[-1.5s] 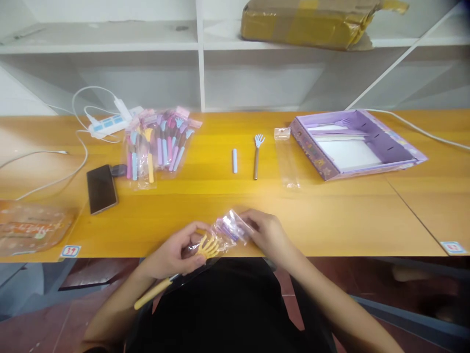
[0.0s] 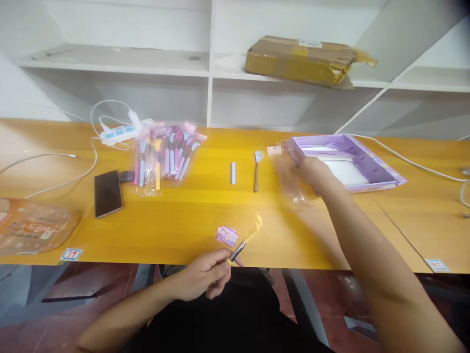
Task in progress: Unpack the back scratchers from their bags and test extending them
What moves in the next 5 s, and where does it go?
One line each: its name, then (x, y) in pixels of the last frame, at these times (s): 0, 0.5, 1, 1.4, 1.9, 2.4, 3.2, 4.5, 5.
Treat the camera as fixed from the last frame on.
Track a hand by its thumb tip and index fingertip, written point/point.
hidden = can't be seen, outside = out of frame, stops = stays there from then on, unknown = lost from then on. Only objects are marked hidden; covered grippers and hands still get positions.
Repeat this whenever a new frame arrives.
yellow back scratcher: (242, 245) (264, 270) (282, 284) (269, 206) (262, 164) (262, 167) (264, 171) stops
yellow handle grip: (228, 261) (226, 263) (235, 268) (182, 191) (213, 177) (236, 166) stops
blue back scratcher: (188, 157) (188, 157) (188, 157) (188, 157) (188, 157) (193, 147) (227, 227) (207, 268) (208, 268)
blue handle grip: (184, 170) (184, 170) (184, 170) (184, 170) (184, 170) hidden hidden (187, 290) (187, 288)
clear plastic bag: (188, 159) (188, 159) (188, 159) (188, 159) (188, 159) (192, 149) (238, 224) (225, 253) (230, 252)
pink label card: hidden hidden hidden hidden hidden hidden (256, 216) (239, 240) (255, 239)
left hand: (232, 264)/(238, 271) (225, 260)/(229, 255) (229, 255)/(227, 270) (182, 200)/(181, 195) (228, 174)/(227, 165) (194, 163)/(194, 155) (203, 241)/(217, 229) (232, 268)/(241, 236) (230, 271)/(244, 249)
right hand: (289, 164)/(292, 162) (248, 287)/(257, 265) (244, 272)/(264, 283) unknown

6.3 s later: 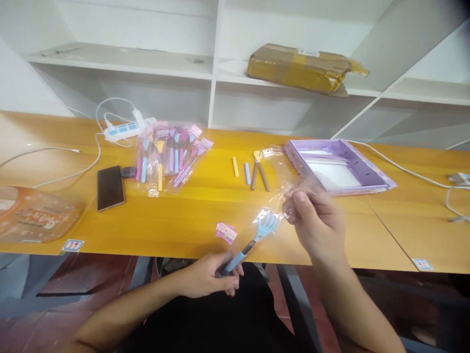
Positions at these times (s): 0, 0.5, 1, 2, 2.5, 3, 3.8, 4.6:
blue back scratcher: (250, 246) (261, 269) (254, 255) (272, 275) (345, 291) (296, 161) (261, 160) (256, 166)
blue handle grip: (234, 263) (238, 276) (237, 265) (237, 269) (207, 264) (218, 180) (226, 163) (229, 165)
clear plastic bag: (270, 214) (323, 194) (293, 173) (294, 178) stops
left hand: (245, 282)/(241, 276) (247, 286)/(243, 297) (246, 275)/(238, 289) (230, 274)/(218, 272) (201, 268)/(191, 273) (210, 185)/(206, 190) (222, 170)/(221, 164) (227, 174)/(226, 166)
right hand: (293, 194)/(284, 200) (338, 140)/(330, 150) (286, 143)/(286, 140) (249, 270)/(270, 280) (340, 297)/(341, 298) (285, 167)/(295, 171) (263, 166)/(263, 161) (259, 165)/(262, 164)

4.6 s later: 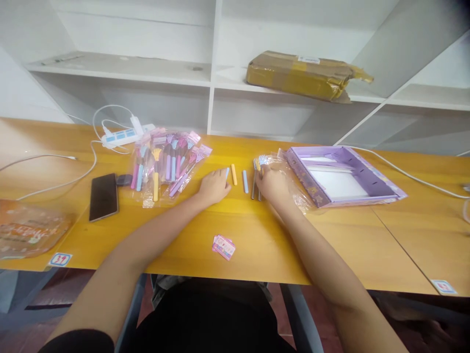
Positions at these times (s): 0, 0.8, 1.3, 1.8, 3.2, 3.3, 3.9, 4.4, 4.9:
purple back scratcher: hidden (183, 163) (211, 196) (224, 251) (224, 259) (225, 259) (206, 283) (220, 272) (276, 301)
clear plastic bag: hidden (185, 161) (218, 192) (234, 249) (238, 255) (235, 256) (227, 292) (227, 267) (309, 273)
purple label card: hidden hidden (235, 177) (244, 241) (247, 249) (249, 251) (230, 245) (226, 247) (226, 247)
left hand: (225, 183)/(225, 174) (199, 169)/(197, 161) (203, 203)/(212, 195) (233, 261)/(236, 234) (234, 269)/(240, 245) (234, 269)/(243, 247) (214, 303)/(219, 294) (233, 283)/(227, 289) (255, 347)/(252, 330)
right hand: (259, 173)/(262, 172) (286, 171)/(282, 172) (272, 221)/(273, 203) (239, 246)/(244, 255) (270, 249)/(256, 246) (265, 252)/(256, 249) (242, 240)/(236, 243) (245, 267)/(231, 260) unknown

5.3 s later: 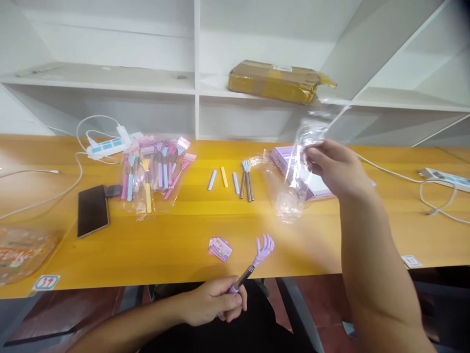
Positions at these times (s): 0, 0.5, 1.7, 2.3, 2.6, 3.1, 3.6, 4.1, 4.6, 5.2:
purple back scratcher: (251, 269) (234, 243) (346, 208) (249, 174) (244, 179) stops
purple handle grip: (234, 290) (216, 268) (148, 252) (162, 238) (161, 238) (178, 214) (217, 179) stops
pink back scratcher: (178, 176) (178, 176) (178, 176) (178, 176) (178, 176) (178, 176) (178, 174) (177, 172) (199, 255) (189, 247)
pink handle grip: (170, 191) (170, 191) (170, 191) (170, 191) (170, 191) (170, 191) (168, 208) (165, 230) (162, 256) (158, 247)
clear plastic bag: (305, 157) (281, 188) stops
clear plastic bag: (180, 177) (180, 177) (180, 177) (180, 177) (180, 177) (180, 177) (180, 173) (181, 169) (194, 256) (191, 248)
left hand: (244, 296)/(242, 307) (223, 270)/(226, 274) (153, 252)/(146, 265) (164, 238)/(160, 254) (164, 239)/(160, 253) (182, 214)/(182, 216) (196, 175)/(200, 170) (190, 169)/(189, 161) (218, 257)/(225, 237) (218, 249)/(215, 244)
right hand: (302, 155)/(300, 158) (265, 185)/(268, 181) (305, 196)/(314, 212) (247, 179)/(249, 176) (248, 177)/(250, 175) (248, 223)/(250, 230) (246, 232)/(246, 238) (258, 234)/(258, 241) (232, 244)/(231, 229) (244, 243)/(236, 239)

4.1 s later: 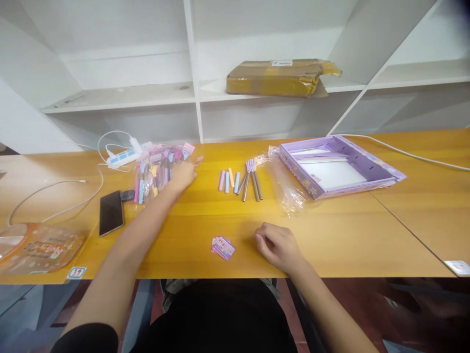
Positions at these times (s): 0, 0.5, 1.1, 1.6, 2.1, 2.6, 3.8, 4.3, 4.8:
pink back scratcher: (184, 176) (201, 253) (191, 245) (190, 245) (188, 244) (217, 236) (213, 217) (197, 221) (199, 216)
pink handle grip: (172, 230) (170, 254) (165, 245) (164, 245) (162, 245) (203, 242) (197, 229) (186, 232) hidden
clear plastic bag: (187, 174) (197, 253) (192, 245) (191, 245) (189, 245) (222, 231) (221, 198) (275, 140) (281, 179)
pink label card: hidden (235, 248) (235, 246) (230, 240) (234, 255) (224, 260) stops
left hand: (194, 173)/(194, 165) (220, 257)/(226, 237) (219, 248)/(217, 244) (216, 248)/(221, 240) (212, 243)/(209, 235) (209, 243)/(205, 228) (191, 237)/(194, 232) (189, 232)/(194, 229) (189, 229)/(194, 224)
right hand: (259, 234)/(259, 242) (232, 243)/(232, 230) (243, 243)/(235, 239) (236, 240)/(232, 237) (240, 240)/(237, 236) (246, 221)/(243, 225) (249, 176)/(247, 177) (289, 116)/(282, 129) (273, 129)/(280, 139)

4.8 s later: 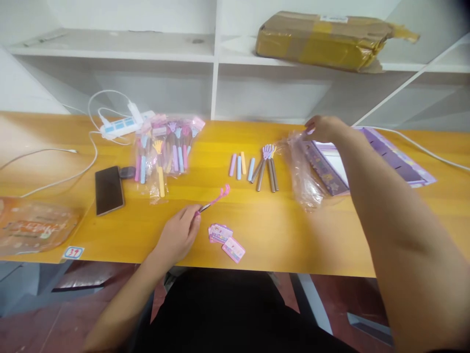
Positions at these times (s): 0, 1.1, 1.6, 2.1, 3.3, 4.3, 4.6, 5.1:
pink back scratcher: (211, 203) (303, 320) (340, 320) (327, 166) (275, 165) stops
pink handle grip: hidden (250, 303) (256, 293) (217, 168) (236, 168) stops
bagged purple back scratcher: hidden hidden hidden hidden (165, 151) (230, 230) (215, 232) (210, 228)
clear plastic bag: (303, 169) (321, 176) stops
left hand: (198, 216)/(203, 210) (240, 304)/(241, 293) (249, 294)/(246, 285) (219, 165)/(210, 176) (182, 147)/(170, 133) (206, 248)/(230, 244) (200, 237)/(213, 242) (201, 231)/(210, 239)
right hand: (309, 106)/(316, 120) (270, 317)/(302, 323) (289, 299)/(314, 314) (305, 170)/(326, 180) (282, 188)/(287, 196) (266, 222)/(267, 227) (266, 224)/(266, 216) (282, 224)/(272, 222)

